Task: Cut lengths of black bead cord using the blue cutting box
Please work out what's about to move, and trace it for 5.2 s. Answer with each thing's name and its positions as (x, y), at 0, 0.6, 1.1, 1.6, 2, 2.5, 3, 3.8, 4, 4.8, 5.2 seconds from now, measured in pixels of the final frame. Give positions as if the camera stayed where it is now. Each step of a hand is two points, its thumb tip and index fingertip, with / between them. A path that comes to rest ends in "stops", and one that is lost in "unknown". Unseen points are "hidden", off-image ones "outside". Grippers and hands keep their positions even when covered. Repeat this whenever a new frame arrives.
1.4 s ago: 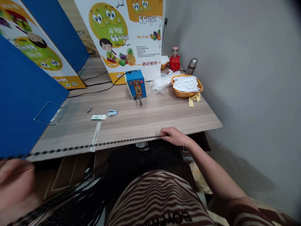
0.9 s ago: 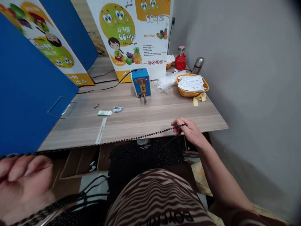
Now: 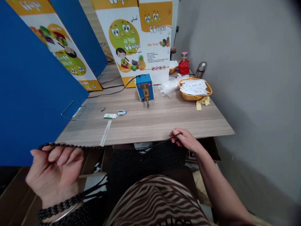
black bead cord length: (103, 148) (106, 142) (114, 141) (128, 138) (134, 136) (137, 135) (128, 145) (133, 145) (133, 143) (139, 140) (140, 143)
left hand: (31, 153)/(46, 152) (48, 146)/(58, 147) (67, 139)/(73, 140) (96, 131)/(98, 132) (107, 127)/(107, 128) (106, 128)/(106, 129) (88, 140)/(91, 140) (99, 139)/(100, 140) (102, 137)/(103, 140) (112, 134)/(113, 137) (112, 135)/(113, 138)
right hand: (173, 131)/(171, 137) (172, 130)/(170, 136) (175, 142)/(173, 143) (180, 149)/(178, 149) (184, 144)/(182, 145) (185, 155)/(183, 158) (182, 155)/(181, 157) (179, 153)/(177, 155) stops

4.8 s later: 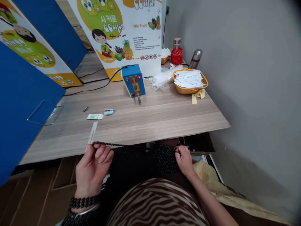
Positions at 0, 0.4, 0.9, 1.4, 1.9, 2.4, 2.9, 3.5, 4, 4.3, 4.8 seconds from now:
black bead cord length: (132, 146) (132, 148) (139, 150) (144, 152) (148, 153) (150, 150) hidden hidden hidden hidden hidden
left hand: (93, 146)/(96, 148) (94, 147)/(97, 149) (151, 156)/(148, 156) (147, 159)/(144, 158) (129, 159)/(130, 162) (127, 156)/(129, 157) (136, 148)/(136, 149) (137, 150)/(138, 151) (139, 152)/(140, 153) (140, 151)/(141, 153) (141, 150)/(141, 152)
right hand: (178, 152)/(176, 154) (176, 151)/(175, 153) (182, 154)/(182, 151) unknown

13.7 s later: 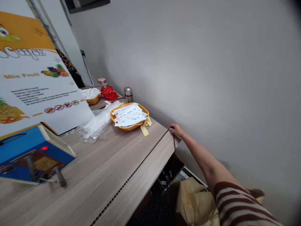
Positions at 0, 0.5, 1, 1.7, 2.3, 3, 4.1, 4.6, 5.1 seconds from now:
black bead cord length: (134, 172) (132, 174) outside outside outside outside outside outside outside
long black bead supply cord: (174, 146) (174, 147) (124, 208) (103, 212) (112, 198) (126, 200) hidden hidden hidden
right hand: (170, 129)/(169, 130) (171, 130)/(171, 131) (100, 160)/(107, 159) (47, 206)/(57, 202) (57, 188)/(57, 188) (75, 188)/(78, 188) outside outside (57, 185)/(60, 187)

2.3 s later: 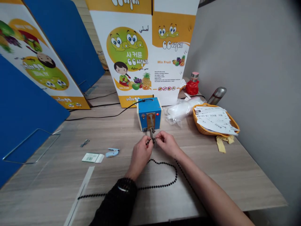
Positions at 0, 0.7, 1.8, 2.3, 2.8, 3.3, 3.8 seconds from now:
black bead cord length: (158, 186) (163, 189) (165, 187) (160, 202) (160, 182) stops
long black bead supply cord: (188, 181) (202, 197) hidden hidden hidden hidden hidden
left hand: (150, 142)/(151, 142) (159, 172)/(162, 170) outside (139, 200)/(143, 200) (147, 140)/(149, 139) (150, 140)/(151, 139) (150, 140)/(152, 139)
right hand: (157, 140)/(157, 140) (164, 148)/(165, 150) (125, 202)/(124, 201) (150, 172)/(149, 172) (158, 139)/(158, 140) stops

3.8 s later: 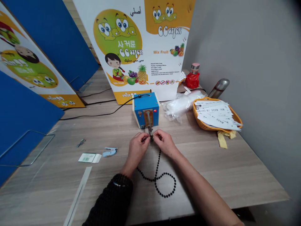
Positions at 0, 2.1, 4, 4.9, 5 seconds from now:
black bead cord length: (159, 180) outside outside hidden hidden
right hand: (154, 137)/(154, 139) outside outside outside outside

